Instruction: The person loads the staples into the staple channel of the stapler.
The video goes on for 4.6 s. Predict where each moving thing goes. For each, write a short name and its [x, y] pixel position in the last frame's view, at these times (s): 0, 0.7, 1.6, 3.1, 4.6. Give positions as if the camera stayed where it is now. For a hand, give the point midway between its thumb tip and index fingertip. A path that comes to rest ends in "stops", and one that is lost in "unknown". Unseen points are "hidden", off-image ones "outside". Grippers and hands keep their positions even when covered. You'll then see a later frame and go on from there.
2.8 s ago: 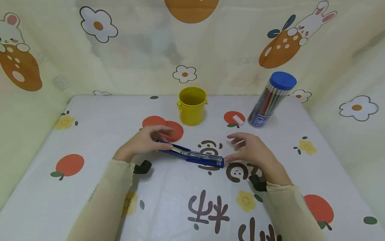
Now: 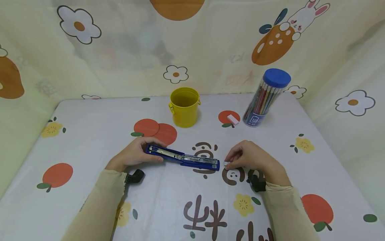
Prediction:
small silver strip of staples: [227, 163] [226, 161] [220, 158] [214, 161] hidden
right hand: [231, 164] [231, 161] [226, 158] [220, 162] [219, 161]

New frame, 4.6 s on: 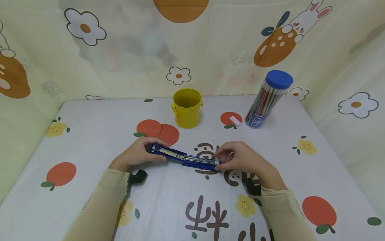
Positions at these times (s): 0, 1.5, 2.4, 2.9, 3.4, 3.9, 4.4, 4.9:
blue stapler: [185, 159] [194, 158] [197, 159] [200, 158] [201, 159] stops
left hand: [175, 152] [193, 144] [198, 146] [202, 150] [204, 152] [205, 155] [205, 155] [209, 157]

